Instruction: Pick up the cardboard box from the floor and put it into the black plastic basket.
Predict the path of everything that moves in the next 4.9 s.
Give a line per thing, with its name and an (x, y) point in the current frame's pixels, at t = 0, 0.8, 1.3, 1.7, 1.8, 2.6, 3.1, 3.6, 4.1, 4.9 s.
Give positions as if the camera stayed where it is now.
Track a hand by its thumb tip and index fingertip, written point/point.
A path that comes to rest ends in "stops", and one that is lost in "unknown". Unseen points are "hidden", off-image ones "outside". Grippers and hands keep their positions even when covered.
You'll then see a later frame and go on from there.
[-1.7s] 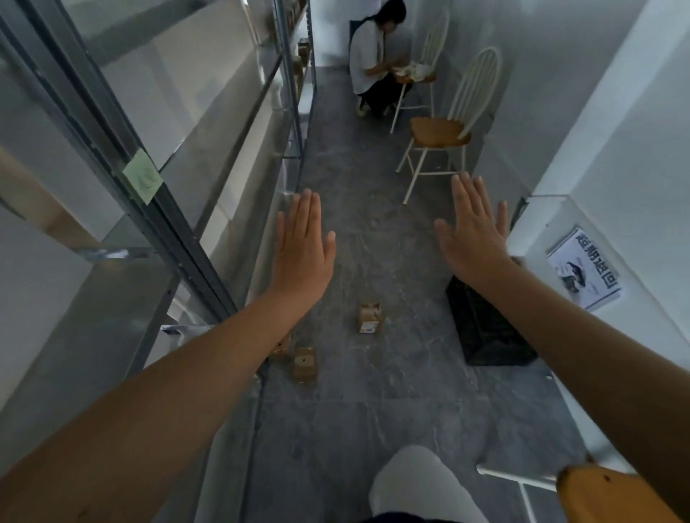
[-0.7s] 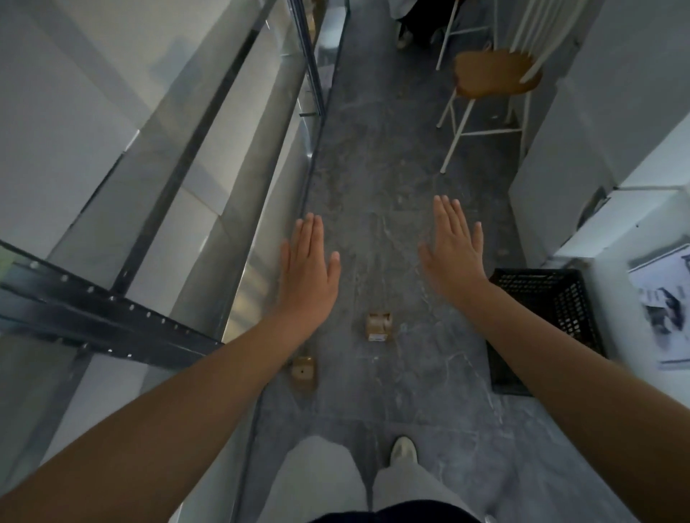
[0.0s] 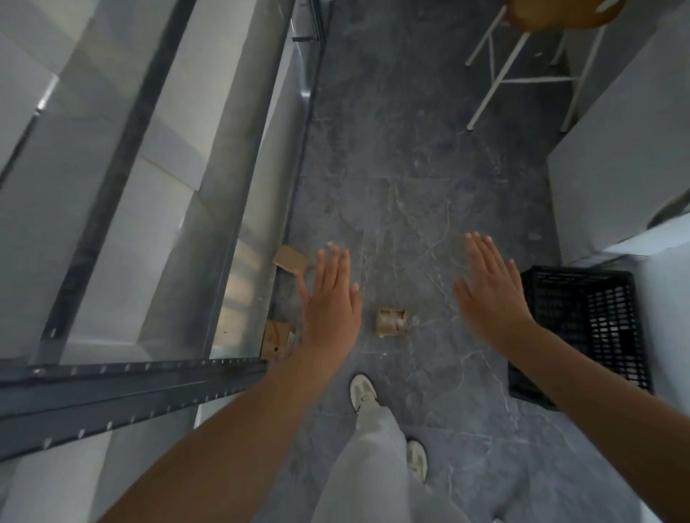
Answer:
small cardboard box marked 786: (391, 322) (391, 322) (390, 318) (365, 284) (357, 267) outside hidden hidden hidden hidden
left hand: (352, 282)/(341, 247) (374, 334)/(364, 320) (386, 338)/(377, 319) (359, 315)/(346, 284) (353, 299)/(335, 265) unknown
right hand: (462, 276)/(472, 234) (430, 333)/(434, 318) (401, 332)/(401, 316) (383, 294)/(375, 275) (385, 276)/(371, 252) unknown

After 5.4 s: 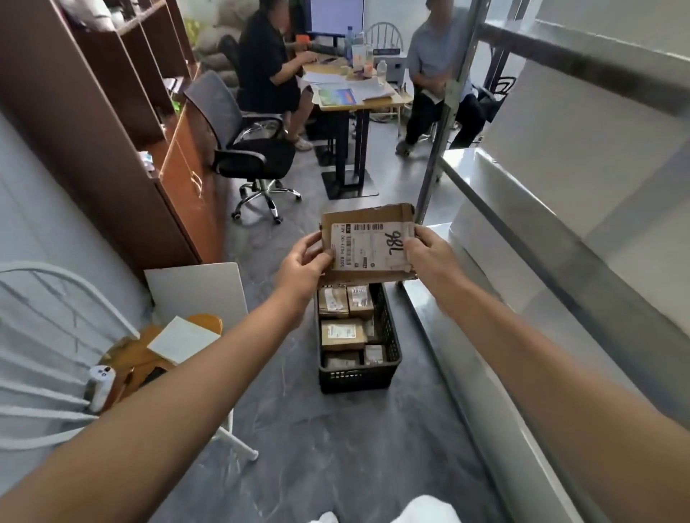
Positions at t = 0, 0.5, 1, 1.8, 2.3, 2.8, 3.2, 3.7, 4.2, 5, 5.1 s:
small cardboard box marked 786: (369, 245) (378, 212) (405, 193) (364, 282) (343, 317) (337, 322) (339, 311) (359, 267) hidden hidden hidden
left hand: (330, 254)/(324, 237) (339, 225)/(334, 211) (368, 210)/(359, 200) (347, 288)/(342, 280) (332, 320)/(331, 309) (324, 324)/(327, 322) (332, 316)/(331, 311) (371, 244)/(368, 235) (470, 64)/(472, 34) outside outside
right hand: (407, 236)/(395, 231) (405, 212)/(394, 208) (422, 195)/(413, 191) (383, 289)/(377, 282) (358, 324)/(358, 317) (352, 323)/(353, 317) (355, 316)/(362, 319) (397, 237)/(399, 235) (485, 76)/(492, 65) outside outside

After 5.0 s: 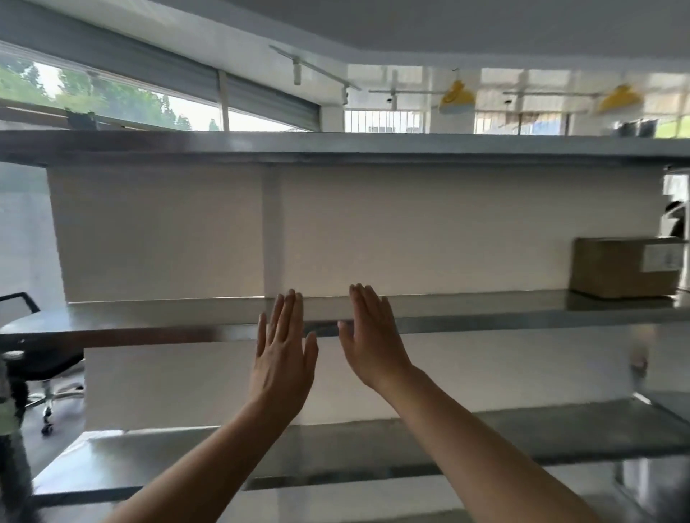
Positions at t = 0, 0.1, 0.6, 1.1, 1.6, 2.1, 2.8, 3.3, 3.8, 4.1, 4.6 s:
left hand: (312, 332)/(295, 294) (366, 338)/(349, 298) outside outside outside outside outside outside outside outside outside
right hand: (342, 315)/(354, 280) (394, 315)/(405, 279) outside outside outside outside outside outside outside outside outside

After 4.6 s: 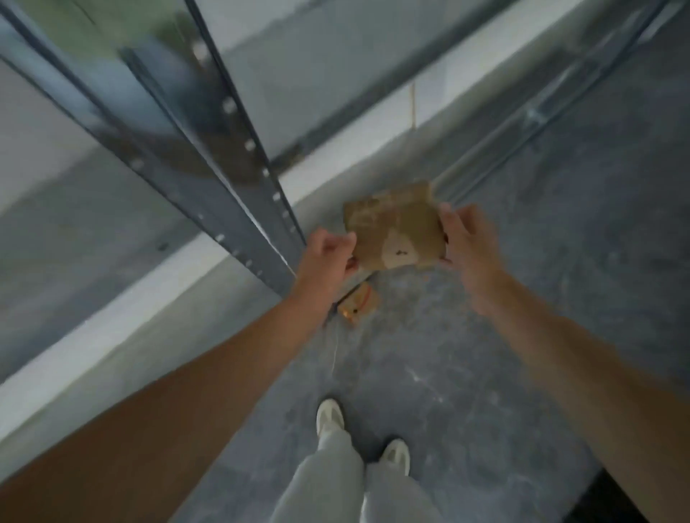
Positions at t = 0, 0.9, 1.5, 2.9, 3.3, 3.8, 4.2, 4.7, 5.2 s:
small taped cardboard box with yellow-cornered label: (395, 229) hidden hidden hidden hidden hidden hidden outside outside

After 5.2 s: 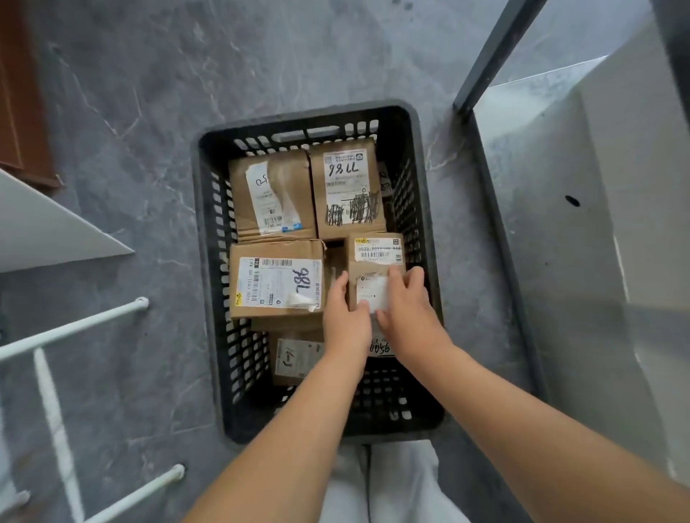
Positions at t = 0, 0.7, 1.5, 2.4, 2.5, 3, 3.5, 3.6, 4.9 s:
right hand: (383, 309)/(393, 268) (396, 326)/(388, 270) unknown

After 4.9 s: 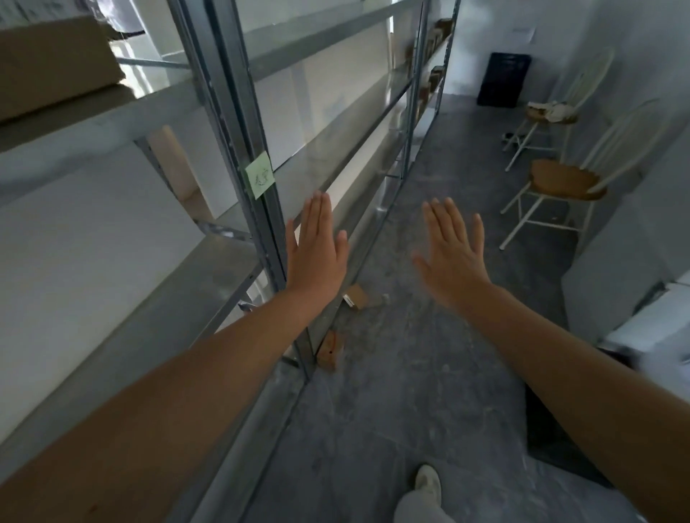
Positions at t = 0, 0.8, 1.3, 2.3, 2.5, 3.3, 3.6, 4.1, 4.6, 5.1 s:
small cardboard box with red stripe: (330, 350) (330, 350) (330, 350) (328, 351) (335, 348) (352, 235) (320, 220) (209, 507) hidden hidden
left hand: (338, 229)/(322, 194) (361, 228)/(346, 211) (338, 252)/(329, 241) (339, 362)/(319, 356) (344, 355)/(320, 351) (359, 236)/(343, 236) (343, 229)/(327, 231) outside unknown
right hand: (416, 246)/(433, 200) (420, 219)/(424, 192) (376, 243)/(374, 225) (345, 344)/(341, 338) (350, 338)/(345, 336) (369, 218)/(365, 210) (341, 199)/(333, 195) (267, 453)/(232, 420) unknown

